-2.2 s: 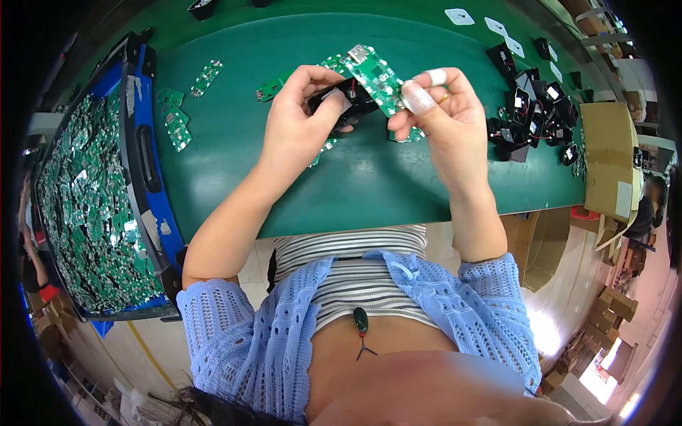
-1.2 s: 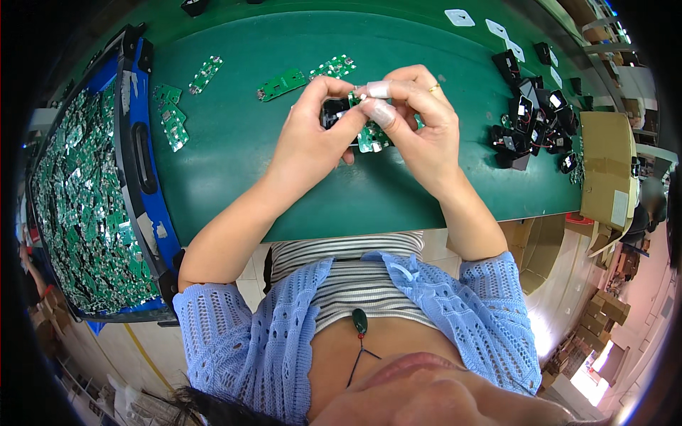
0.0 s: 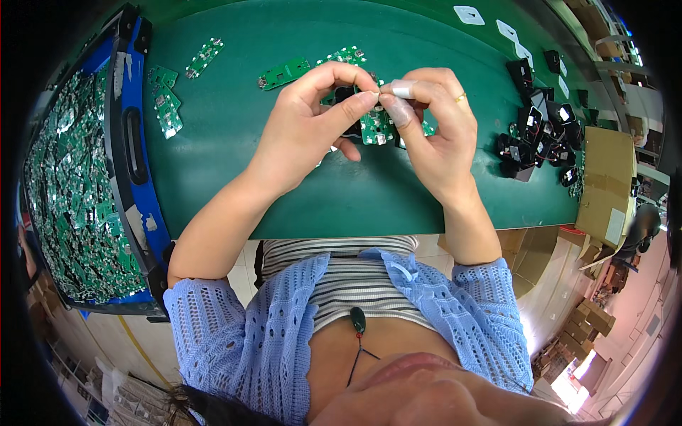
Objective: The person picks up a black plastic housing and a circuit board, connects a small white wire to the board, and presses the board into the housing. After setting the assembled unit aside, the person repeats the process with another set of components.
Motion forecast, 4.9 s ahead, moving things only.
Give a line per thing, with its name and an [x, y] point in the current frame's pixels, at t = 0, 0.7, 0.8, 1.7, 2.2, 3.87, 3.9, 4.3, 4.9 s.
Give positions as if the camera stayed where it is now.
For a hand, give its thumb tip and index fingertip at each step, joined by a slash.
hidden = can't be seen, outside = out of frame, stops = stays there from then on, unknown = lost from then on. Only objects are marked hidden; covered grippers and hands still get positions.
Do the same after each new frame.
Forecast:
black plastic housing: [347, 110] [343, 95] [342, 95] [356, 106] [355, 74] [370, 89] [370, 89] [379, 65] outside
green circuit board: [376, 119] [370, 93] [370, 93] [378, 94] [373, 68] [375, 87] [375, 87] [379, 65] outside
left hand: [373, 96]/[376, 87] [357, 99]/[359, 58] [357, 98]/[359, 56] [364, 110]/[376, 79] [369, 92]/[363, 50] [359, 92]/[361, 67] [361, 93]/[361, 66] [376, 66]/[372, 45] outside
right hand: [386, 99]/[392, 90] [390, 106]/[397, 97] [390, 107]/[397, 97] [377, 108]/[398, 104] [381, 90]/[401, 63] [382, 104]/[385, 90] [383, 103]/[384, 88] [385, 84]/[393, 43] [503, 67]/[532, 51]

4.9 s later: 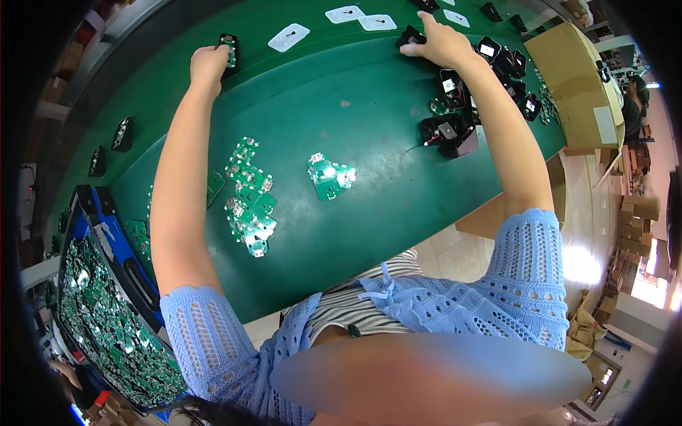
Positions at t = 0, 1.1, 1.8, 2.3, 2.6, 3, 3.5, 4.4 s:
black plastic housing: [411, 40] [253, 169] [260, 170] [265, 171] [268, 171] [276, 172] [273, 184] [275, 176]
green circuit board: [325, 179] [346, 154] [363, 128] [376, 136] [374, 135] [360, 118] [309, 134] [302, 144]
left hand: [230, 41]/[226, 48] [235, 164]/[245, 149] [250, 165]/[253, 152] unknown
right hand: [404, 44]/[423, 9] [328, 190]/[337, 154] [346, 163]/[357, 133] [356, 171]/[348, 128] [367, 169]/[361, 137] [367, 147]/[370, 146] [309, 165]/[312, 166] [303, 172]/[312, 168]

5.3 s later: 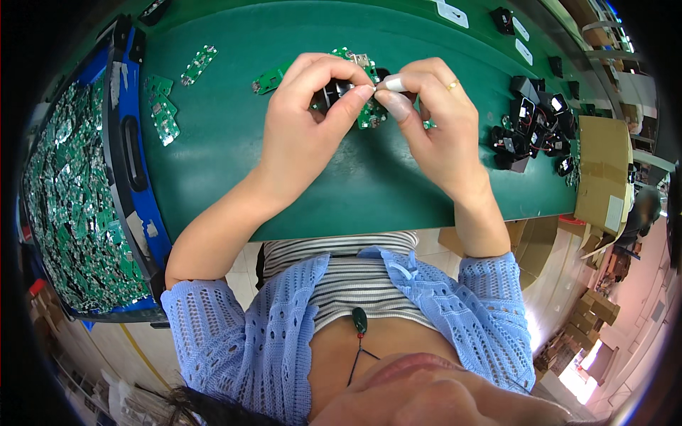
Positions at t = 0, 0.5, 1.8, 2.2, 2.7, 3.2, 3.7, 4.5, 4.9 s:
black plastic housing: [339, 96] [337, 88] [350, 95] [357, 97] [359, 63] [353, 67] [342, 77] [370, 82] [375, 83]
green circuit board: [368, 96] [359, 88] [372, 87] [374, 90] [372, 64] [386, 72] [345, 105] [375, 83] [375, 82]
left hand: [367, 93]/[365, 85] [354, 91]/[363, 55] [363, 102]/[391, 65] [362, 101]/[383, 64] [357, 78]/[343, 44] [352, 90]/[349, 32] [348, 84]/[346, 61] [361, 87]/[360, 58] [363, 84]/[359, 52]
right hand: [382, 99]/[393, 88] [389, 98]/[398, 89] [386, 104]/[397, 96] [382, 98]/[395, 93] [379, 84]/[404, 54] [388, 85]/[408, 54] [363, 123]/[376, 101] [380, 94]/[388, 82] [377, 96]/[386, 72]

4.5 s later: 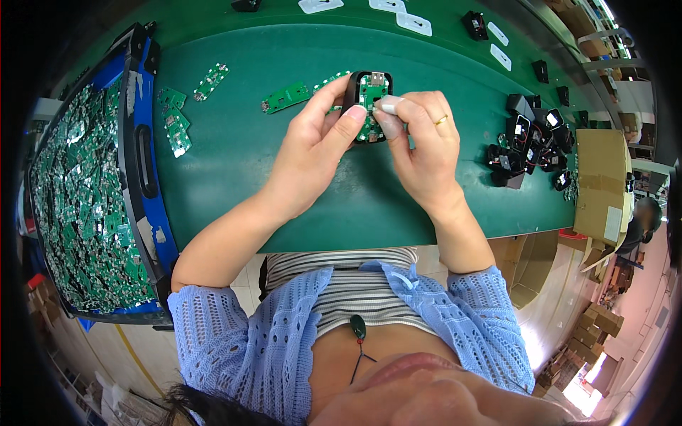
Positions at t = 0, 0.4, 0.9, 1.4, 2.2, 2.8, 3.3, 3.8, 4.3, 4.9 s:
black plastic housing: [368, 104] [372, 106] [428, 63] outside [350, 2] [350, 2] hidden hidden hidden hidden
green circuit board: [372, 105] [373, 105] [426, 61] outside outside hidden hidden hidden hidden hidden
black plastic housing: [504, 159] [504, 159] [504, 159] [503, 159] [391, 106] [380, 113] [366, 115] [370, 132] [372, 134] [361, 134]
green circuit board: hidden hidden [431, 154] [431, 154] [431, 154] [432, 154] [433, 154] [398, 115] [389, 113] [385, 130]
left hand: [362, 108]/[361, 80] [363, 106]/[360, 75] [410, 55]/[405, 41] outside [397, 132]/[392, 75] [370, 112]/[373, 99] [363, 105]/[365, 102] [370, 119]/[369, 109] [374, 118]/[372, 107] [383, 127]/[375, 111]
right hand: [380, 114]/[386, 103] [377, 116]/[385, 94] [406, 77]/[412, 52] [508, 167]/[518, 140] [418, 103]/[446, 77] [390, 147]/[394, 129] [440, 163]/[454, 147] [427, 132]/[438, 109] [415, 125]/[425, 108] [400, 123]/[407, 103]

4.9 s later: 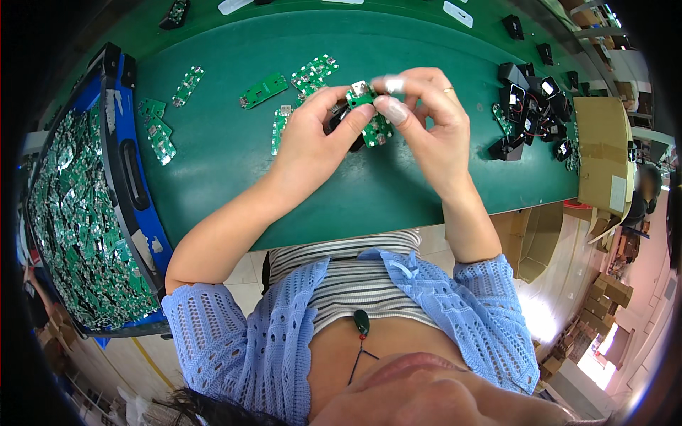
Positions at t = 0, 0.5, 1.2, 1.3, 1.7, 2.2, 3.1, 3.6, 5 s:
black plastic housing: [344, 119] [354, 96] [345, 101] [340, 99] [336, 102] [333, 102] [341, 75] [336, 83] [359, 95]
green circuit board: [369, 113] [367, 107] [364, 101] [360, 97] [359, 97] [358, 94] [344, 72] [342, 110] [361, 92]
left hand: [366, 110]/[358, 94] [364, 102]/[370, 88] [362, 100]/[358, 77] [355, 97]/[347, 67] [357, 105]/[350, 66] [355, 105]/[351, 67] [351, 91]/[332, 49] [347, 82]/[351, 68] [360, 102]/[352, 56]
right hand: [383, 104]/[388, 82] [392, 105]/[393, 98] [383, 93]/[389, 84] [386, 97]/[391, 89] [384, 104]/[388, 94] [385, 109]/[380, 96] [368, 78]/[378, 55] [371, 107]/[379, 83] [372, 113]/[371, 94]

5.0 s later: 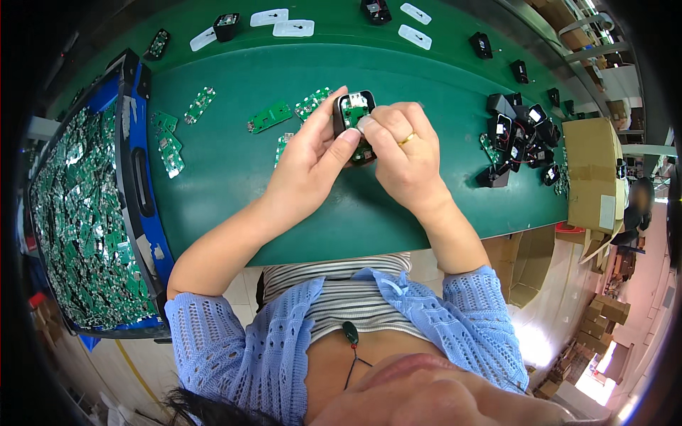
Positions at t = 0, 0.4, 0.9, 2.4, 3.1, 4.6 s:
black plastic housing: [355, 126] [346, 99] [322, 9] [282, 22] stops
green circuit board: [357, 124] [345, 99] [322, 8] [288, 13] hidden hidden
black plastic housing: [375, 10] [375, 10] [364, 6] [292, 85] [305, 96] [311, 120]
green circuit board: [312, 102] [312, 102] [312, 102] [327, 119] [338, 150] [323, 105]
left hand: [356, 132]/[350, 90] [345, 93]/[346, 79] outside/[305, 0] [284, 74]/[290, 70] [306, 86]/[307, 85] [320, 99]/[322, 96]
right hand: [367, 142]/[366, 125] [355, 107]/[350, 83] [365, 5]/outside [337, 117]/[320, 100] [353, 119]/[351, 109] [364, 110]/[361, 118]

